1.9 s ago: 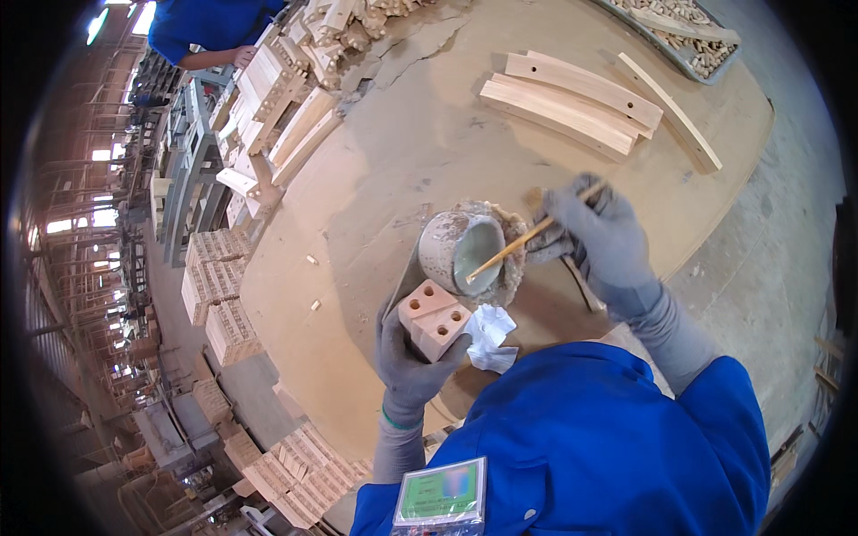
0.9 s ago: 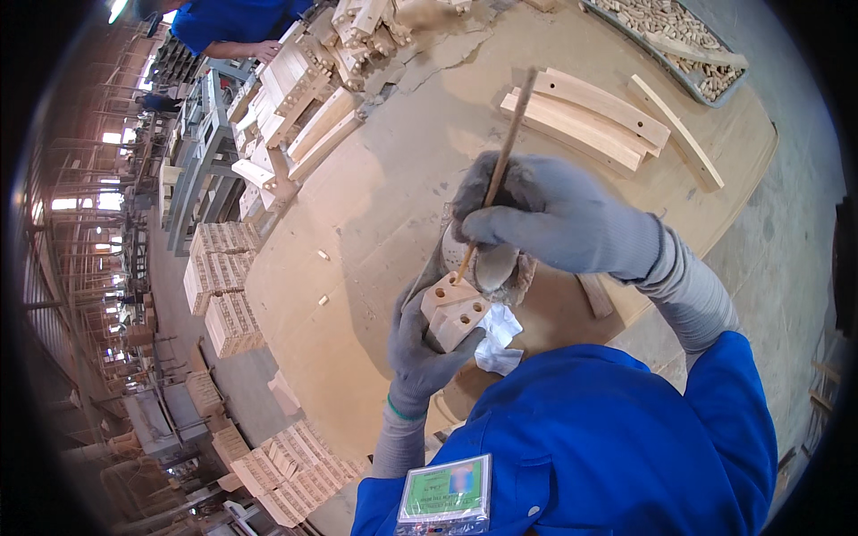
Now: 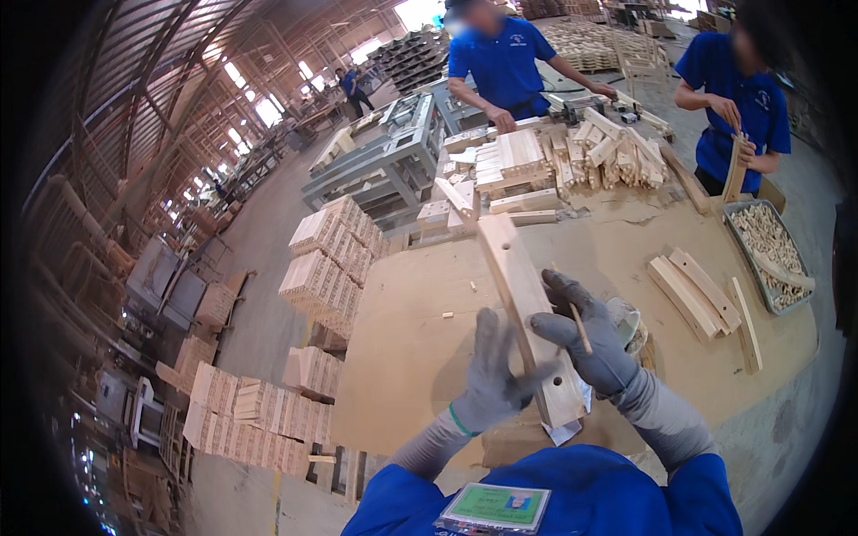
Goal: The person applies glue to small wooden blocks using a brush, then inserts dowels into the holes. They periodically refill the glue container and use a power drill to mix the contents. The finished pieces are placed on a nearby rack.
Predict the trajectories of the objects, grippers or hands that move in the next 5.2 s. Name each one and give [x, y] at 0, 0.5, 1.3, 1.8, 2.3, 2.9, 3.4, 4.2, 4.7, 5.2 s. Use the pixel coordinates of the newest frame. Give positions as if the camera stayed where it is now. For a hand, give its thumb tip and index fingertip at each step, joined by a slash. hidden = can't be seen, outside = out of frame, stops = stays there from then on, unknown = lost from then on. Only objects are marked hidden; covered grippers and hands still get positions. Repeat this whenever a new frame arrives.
pair of drilled wooden blocks: [530, 315] [488, 328] [510, 380] [524, 412] stops
thin glue applicator stick: [581, 328] [580, 377] [659, 373] [667, 358] [661, 331] stops
glue cup with flat handle: [622, 324] [622, 324] [622, 324] [618, 310] [579, 310] [555, 345] [585, 359] [656, 329] [640, 333] [657, 333]
flat brown wooden paddle: [660, 381] [660, 381] [660, 381] [660, 381] [660, 381] [640, 413] [643, 411] [778, 395] hidden [763, 475]
left hand: [542, 366]/[559, 352] [524, 354]/[500, 322] [574, 361]/[557, 324] [567, 322]/[568, 319] [512, 316]/[522, 306] [507, 343]/[518, 329] [542, 357]/[550, 342] [586, 349]/[590, 319] [552, 330]/[557, 301] [565, 319]/[570, 290]
right hand: [538, 323]/[549, 275] [552, 380]/[556, 341] [642, 367]/[649, 361] [665, 362]/[668, 354] [668, 360]/[662, 356] [637, 418]/[632, 412] [637, 437]/[636, 413] [702, 388]/[705, 359] [726, 422]/[732, 388] [677, 448]/[666, 429]

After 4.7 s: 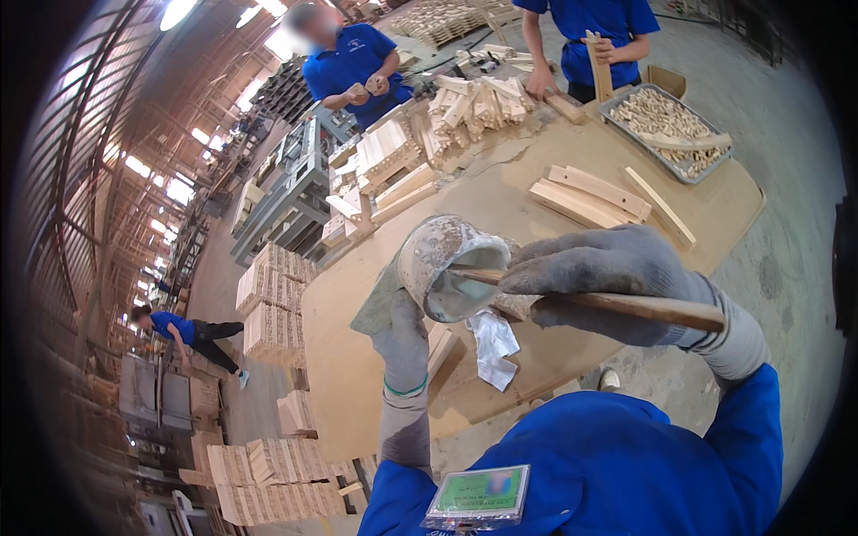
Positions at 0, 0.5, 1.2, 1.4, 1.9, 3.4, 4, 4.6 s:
glue cup with flat handle: [453, 268] [421, 264] [436, 234] [452, 218] [440, 187] [478, 185] [469, 260] [494, 262]
flat brown wooden paddle: [590, 297] [403, 450] [496, 322] [559, 294] [620, 203] [602, 176] [605, 160] [598, 212]
left hand: [394, 295]/[393, 269] [366, 285]/[365, 260] [385, 234]/[390, 214] [392, 209]/[399, 196] [369, 198]/[372, 182] [449, 228]/[429, 211] [448, 266]/[443, 239] [454, 248]/[460, 249]
right hand: [551, 325]/[505, 290] [522, 367]/[488, 351] [565, 312]/[531, 294] [561, 303]/[534, 289] [559, 241]/[557, 213] [575, 226]/[558, 223] [629, 178]/[609, 164] [644, 228]/[633, 219]

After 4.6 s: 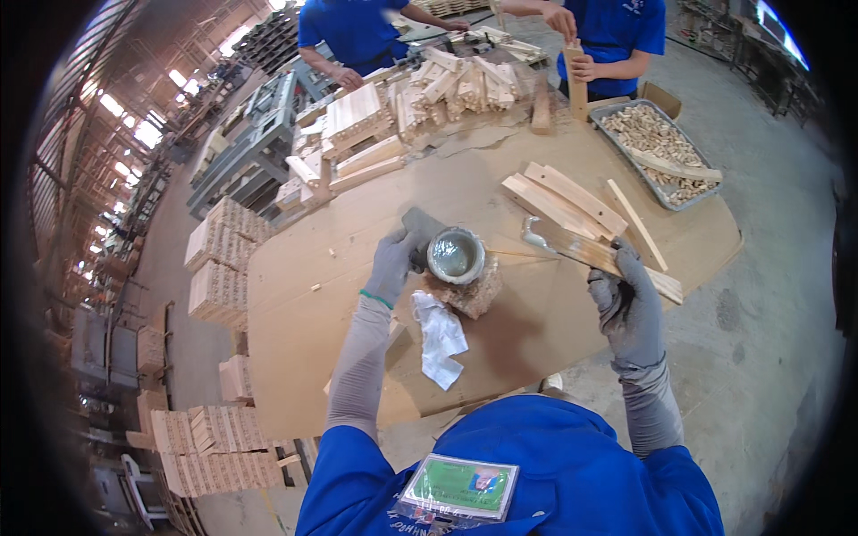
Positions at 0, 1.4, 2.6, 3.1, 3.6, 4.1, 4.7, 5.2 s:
thin glue applicator stick: [520, 255] [531, 330] [524, 337] [518, 264] [528, 250] [555, 289] [527, 324] [532, 327]
flat brown wooden paddle: [603, 259] [433, 317] [408, 361] [414, 376] [414, 373] [420, 366] [419, 357] [418, 354]
left hand: [414, 235]/[420, 236] [448, 374]/[437, 333] [414, 373]/[457, 385] [416, 386]/[445, 411] [421, 380]/[451, 397] [424, 378]/[455, 369] [429, 373]/[455, 361] [431, 375]/[451, 351]
right hand: [627, 258]/[616, 244] [524, 343]/[537, 326] [519, 347]/[529, 340] [520, 265]/[516, 264] [556, 240]/[553, 221] [556, 291]/[566, 283] [527, 328]/[542, 328] [537, 342]/[555, 333]

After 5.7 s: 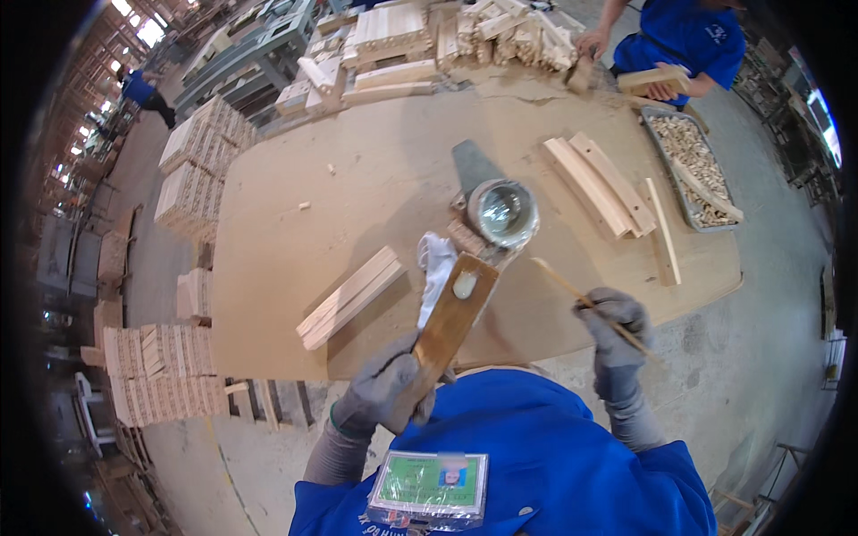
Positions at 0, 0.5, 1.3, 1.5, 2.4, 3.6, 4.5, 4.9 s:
pair of drilled wooden blocks: [350, 297] [350, 297] [369, 271] [393, 314] [466, 361] [467, 369] [461, 370] [460, 373]
thin glue applicator stick: [597, 310] [613, 311] [629, 310] [607, 297] [592, 264] [597, 275] [586, 297] [562, 299]
flat brown wooden paddle: [442, 338] [452, 313] stops
left hand: [413, 361]/[430, 331] [438, 318]/[438, 305] [385, 296]/[363, 260] [408, 337]/[382, 293] [465, 399]/[444, 329] [463, 402]/[442, 336] [458, 402]/[436, 344] [460, 403]/[436, 347]
right hand: [583, 317]/[598, 308] [620, 305]/[617, 301] [618, 306]/[618, 301] [603, 296]/[608, 284] [531, 302]/[534, 294] [536, 308]/[537, 294] [535, 332]/[540, 312] [528, 331]/[526, 314]

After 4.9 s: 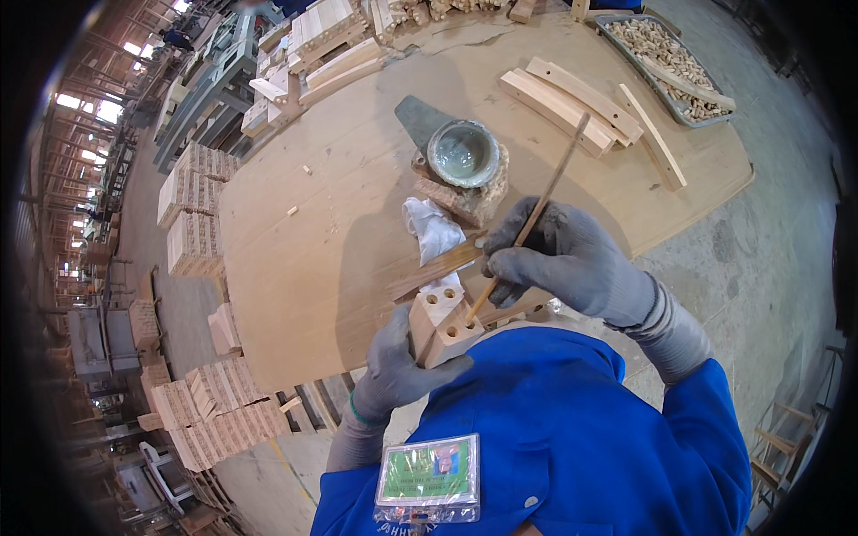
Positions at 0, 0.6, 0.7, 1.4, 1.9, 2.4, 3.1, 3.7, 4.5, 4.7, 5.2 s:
pair of drilled wooden blocks: [444, 326] [443, 333] [440, 332] [438, 332] [414, 346] [354, 236] [364, 230] [396, 261] [337, 273] [330, 260] [399, 195]
thin glue applicator stick: [531, 221] [546, 217] [558, 217] [553, 233] [589, 248] [541, 166] [538, 135] [486, 138] [554, 118] [555, 130] [509, 197]
left hand: [468, 360]/[431, 306] [467, 364]/[427, 304] [463, 365]/[428, 308] [467, 357]/[427, 312] [437, 347]/[392, 321] [367, 209]/[359, 172] [393, 244]/[374, 193] [425, 298]/[388, 234] [309, 217]/[327, 205] [278, 216]/[313, 211] [323, 135]/[353, 123]
right hand: [500, 264]/[497, 247] [509, 290]/[507, 260] [515, 284]/[515, 250] [512, 294]/[511, 266] [561, 259]/[583, 242] [506, 160]/[512, 157] [513, 149]/[517, 139] [444, 157]/[459, 148] [528, 134]/[529, 101] [551, 131]/[550, 110] [481, 258]/[469, 155]

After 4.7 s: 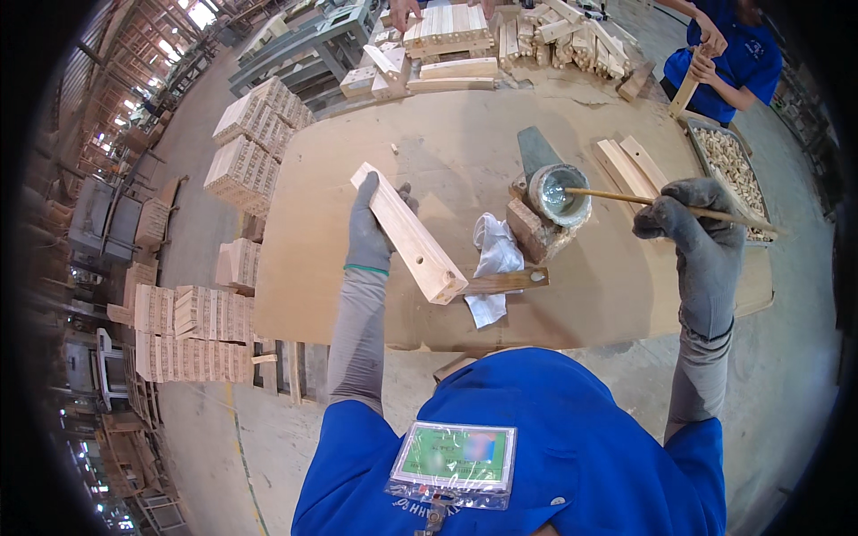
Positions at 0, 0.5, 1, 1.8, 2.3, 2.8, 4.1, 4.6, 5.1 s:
pair of drilled wooden blocks: [408, 234] [543, 203] [626, 193] [644, 183] hidden hidden hidden hidden hidden
thin glue applicator stick: [665, 205] [603, 241] [627, 226] [542, 275] [457, 318] [279, 324] [199, 275] [202, 299] [206, 316]
bunch of wooden slats: [189, 311] [189, 311] [189, 311] [189, 311] [189, 311] [189, 311] [189, 311] [189, 326] [192, 332]
left hand: [373, 173]/[402, 185] [492, 124]/[506, 127] [595, 242]/[546, 184] [482, 375]/[429, 353] [365, 436]/[335, 414] [297, 423]/[282, 417] [195, 352]/[210, 354] stops
right hand: [664, 205]/[665, 190] [571, 280]/[582, 197] [618, 239]/[635, 206] [682, 189]/[684, 173] [444, 309]/[433, 282] [279, 332]/[268, 318] [200, 291]/[197, 271] [201, 311]/[200, 300] [204, 333]/[203, 315]

